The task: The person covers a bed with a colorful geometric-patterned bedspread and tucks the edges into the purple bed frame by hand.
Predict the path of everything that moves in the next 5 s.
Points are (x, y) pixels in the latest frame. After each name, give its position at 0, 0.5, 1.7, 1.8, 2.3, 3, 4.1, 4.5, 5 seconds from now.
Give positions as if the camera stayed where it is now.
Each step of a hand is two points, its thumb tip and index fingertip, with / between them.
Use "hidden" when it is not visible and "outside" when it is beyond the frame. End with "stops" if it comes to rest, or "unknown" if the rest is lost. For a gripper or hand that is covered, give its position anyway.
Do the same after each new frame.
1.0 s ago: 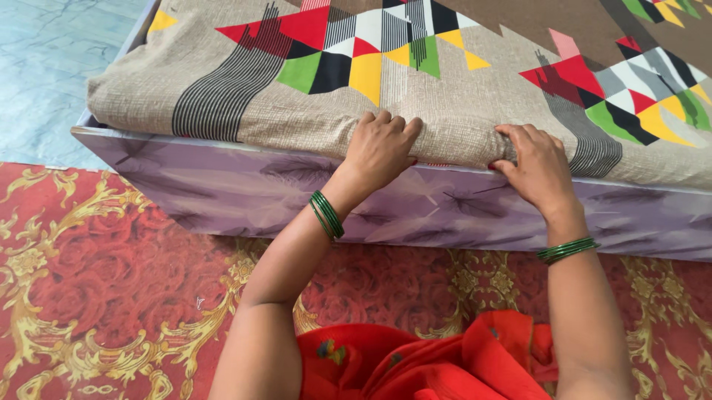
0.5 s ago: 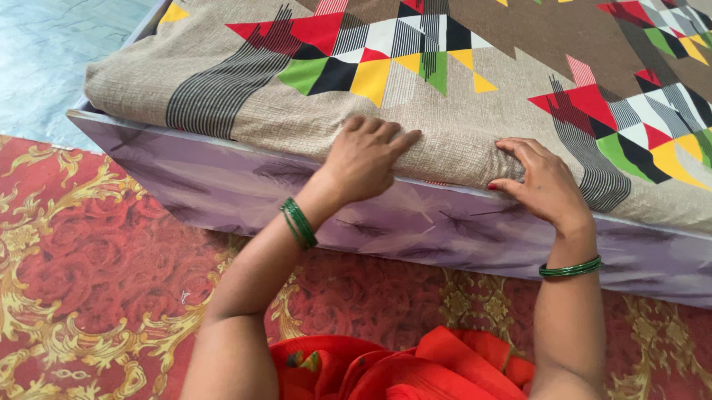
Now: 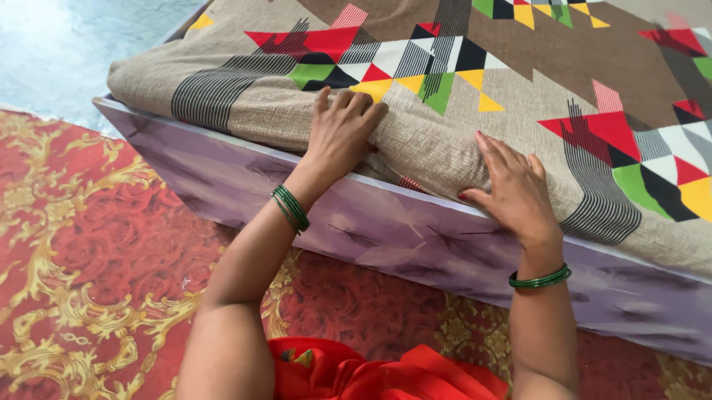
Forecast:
left hand: (372, 147)/(384, 105) (350, 128)/(391, 85) (408, 174)/(413, 104) (424, 196)/(444, 122) (423, 206)/(429, 153) (428, 202)/(436, 143) (366, 166)/(368, 120) (368, 166)/(365, 123) (308, 152)/(322, 99)
right hand: (460, 197)/(479, 134) (468, 177)/(484, 125) (467, 195)/(471, 161) (465, 198)/(469, 163) (460, 194)/(465, 155) (437, 184)/(458, 135) (390, 182)/(412, 122) (389, 181)/(409, 138) (379, 173)/(399, 119)

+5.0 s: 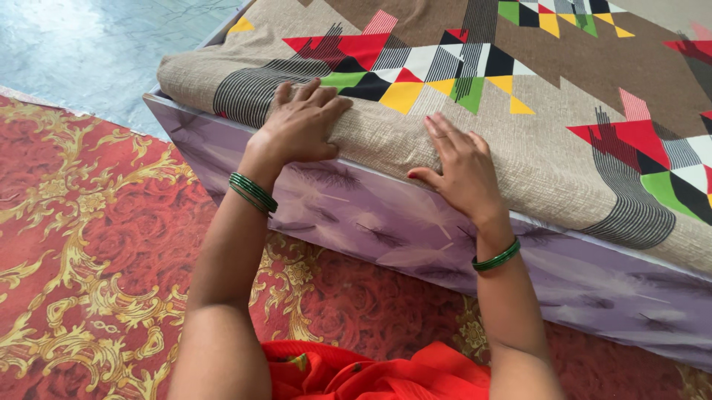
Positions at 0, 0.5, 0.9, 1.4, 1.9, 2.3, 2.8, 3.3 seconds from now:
colorful geometric-patterned bedspread: (496, 110) (506, 106) (504, 107) (503, 107) (503, 101) (492, 109) (500, 98) (502, 95)
left hand: (335, 152)/(349, 101) (340, 145)/(344, 105) (388, 171)/(392, 91) (385, 178)/(385, 116) (389, 168)/(375, 122) (386, 173)/(367, 136) (390, 165)/(371, 123) (387, 177)/(376, 145)
right hand: (406, 173)/(427, 119) (406, 171)/(423, 129) (401, 170)/(421, 133) (401, 169)/(425, 121) (394, 179)/(420, 127) (418, 209)/(402, 141) (418, 209)/(406, 139) (419, 223)/(403, 172)

